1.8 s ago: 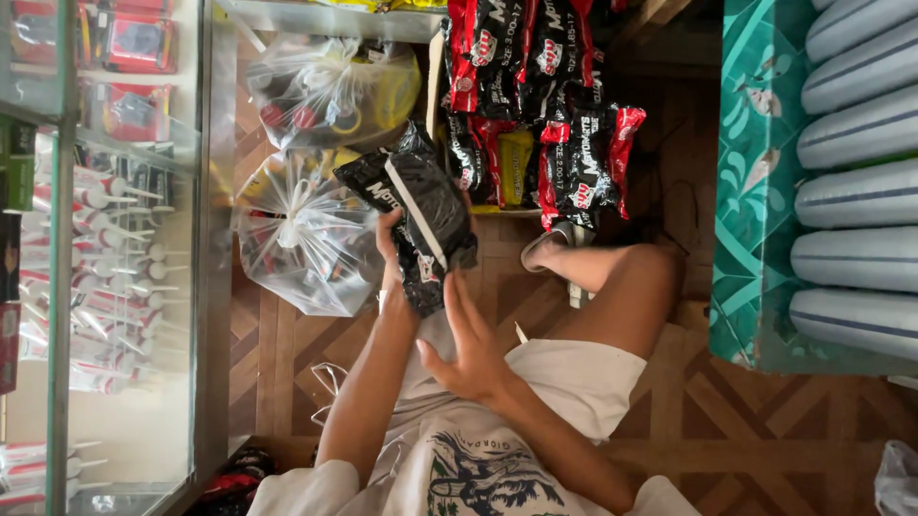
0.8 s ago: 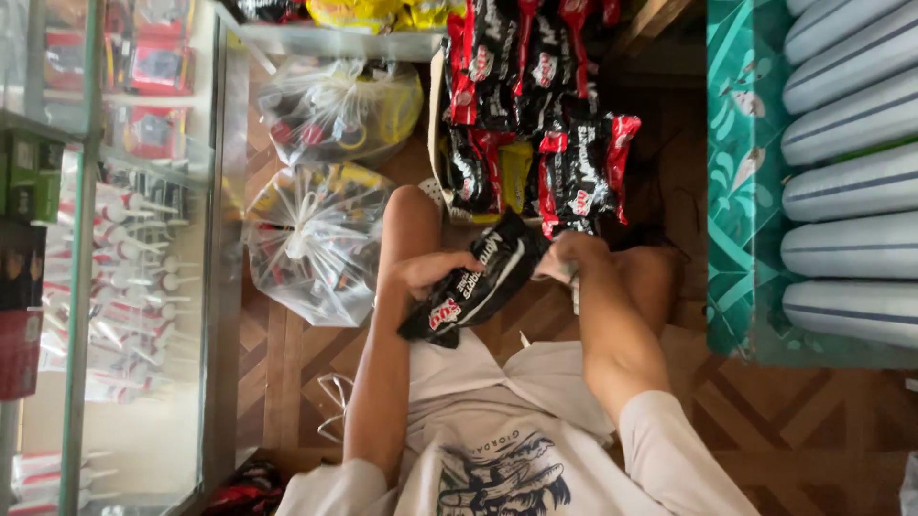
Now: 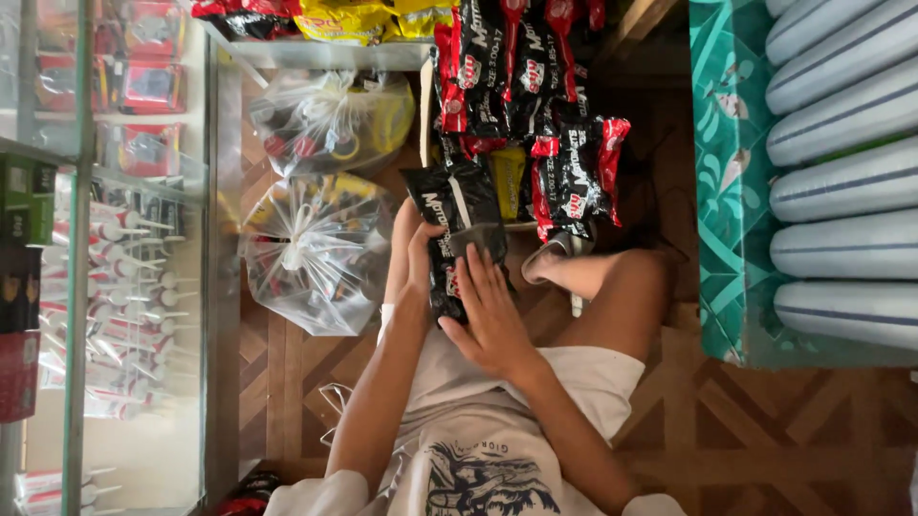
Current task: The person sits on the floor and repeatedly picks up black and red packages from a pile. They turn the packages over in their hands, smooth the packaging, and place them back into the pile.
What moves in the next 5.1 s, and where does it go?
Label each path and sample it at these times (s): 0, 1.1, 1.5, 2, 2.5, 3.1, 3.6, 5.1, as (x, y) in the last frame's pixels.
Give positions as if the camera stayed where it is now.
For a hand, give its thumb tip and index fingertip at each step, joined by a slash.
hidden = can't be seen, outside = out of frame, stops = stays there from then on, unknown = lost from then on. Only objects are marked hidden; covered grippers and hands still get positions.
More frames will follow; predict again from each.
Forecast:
black and red inner tube package: (459, 229) (434, 234) (463, 261) (454, 240) (465, 238) (470, 243) (467, 235) (442, 217)
small dark grey wiping cloth: (480, 244) (491, 236) (506, 174) (497, 207) (489, 239) (496, 240) (487, 233) (482, 269)
left hand: (437, 227)/(439, 197) (411, 226)/(423, 201) (451, 247)/(473, 256) (428, 239)/(415, 188) (440, 231)/(457, 239) (442, 240)/(440, 215) (444, 233)/(449, 221) (441, 226)/(451, 209)
right hand: (446, 313)/(465, 254) (452, 311)/(482, 245) (454, 241)/(489, 184) (450, 291)/(474, 230) (446, 309)/(465, 251) (466, 308)/(479, 253) (462, 300)/(472, 247) (450, 315)/(475, 273)

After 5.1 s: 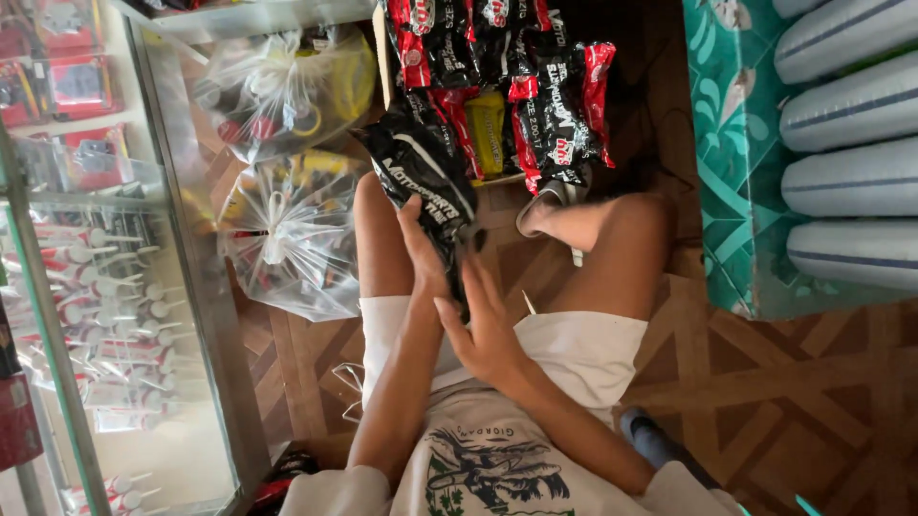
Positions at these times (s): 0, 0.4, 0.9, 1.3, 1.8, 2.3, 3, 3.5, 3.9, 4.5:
black and red inner tube package: (423, 193) (461, 239) (493, 281) (501, 249) (500, 193) (511, 123) (495, 125) (488, 135) stops
small dark grey wiping cloth: (472, 247) (514, 250) hidden hidden hidden hidden hidden hidden hidden hidden
left hand: (423, 204)/(432, 182) (451, 239)/(433, 192) (453, 291)/(444, 248) (483, 238)/(473, 228) (500, 222)/(476, 169) (493, 196)/(476, 168) (495, 202)/(493, 184) (503, 212)/(497, 191) (506, 216)/(503, 195) (505, 226)/(501, 212)
right hand: (445, 300)/(465, 251) (495, 263)/(506, 221) (488, 274)/(493, 244) (500, 236)/(509, 215) (483, 190)/(514, 162) (484, 131)/(523, 109) (475, 140)/(501, 125) (478, 145)/(494, 139) (465, 140)/(496, 127) (487, 160)/(498, 124)

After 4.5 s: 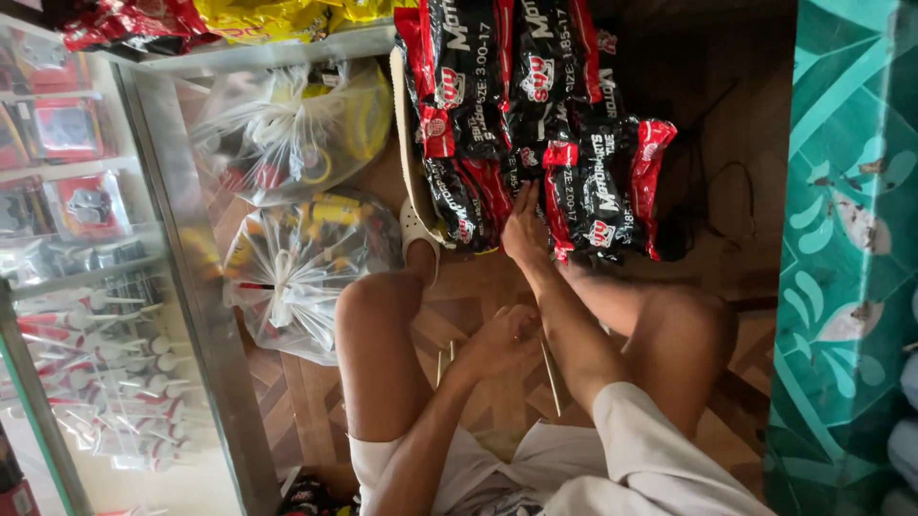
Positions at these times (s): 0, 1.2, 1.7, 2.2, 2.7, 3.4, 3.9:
black and red inner tube package: (514, 186) (528, 215) stops
black and red inner tube package: (554, 69) (616, 42) (491, 291) (507, 300) (541, 347) (491, 313) (544, 354)
small dark grey wiping cloth: hidden hidden (575, 385) (525, 399) (554, 362) (574, 409) (568, 348)
left hand: (540, 339)/(535, 315) (512, 285)/(515, 272) (492, 355)/(479, 315) (490, 370)/(486, 324) (524, 420)/(500, 342) (494, 392)/(479, 332) (529, 417)/(516, 343)
right hand: (517, 221)/(532, 180) (574, 120)/(616, 92) (598, 356)/(593, 328) (498, 464)/(520, 408) (502, 437)/(519, 358) (512, 491)/(560, 417) (509, 409)/(543, 332)

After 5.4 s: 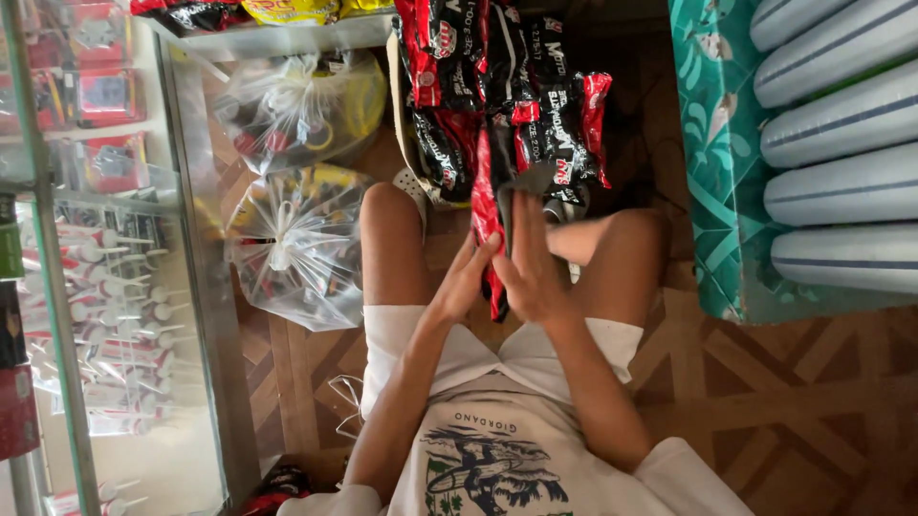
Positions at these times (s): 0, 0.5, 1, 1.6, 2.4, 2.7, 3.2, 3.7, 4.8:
black and red inner tube package: (492, 215) (473, 212) (496, 256) (451, 219) (487, 242) (480, 263) (464, 221) (446, 228) (461, 252)
small dark grey wiping cloth: (525, 189) (481, 244) (528, 171) (493, 244) (532, 243) (523, 174) (517, 235) (481, 208) hidden
left hand: (490, 238)/(495, 213) (446, 225)/(482, 226) (483, 268)/(506, 264) (439, 237)/(468, 224) (469, 279)/(481, 261) (471, 278)/(482, 267) (437, 253)/(466, 233) (424, 262)/(453, 243) (443, 260)/(459, 262)
right hand: (497, 257)/(519, 197) (452, 324)/(472, 260) (500, 232)/(520, 182) (481, 309)/(484, 265) (516, 277)/(541, 220) (497, 238)/(493, 193) (502, 286)/(510, 232) (464, 264)/(469, 220) (445, 254)/(454, 206)

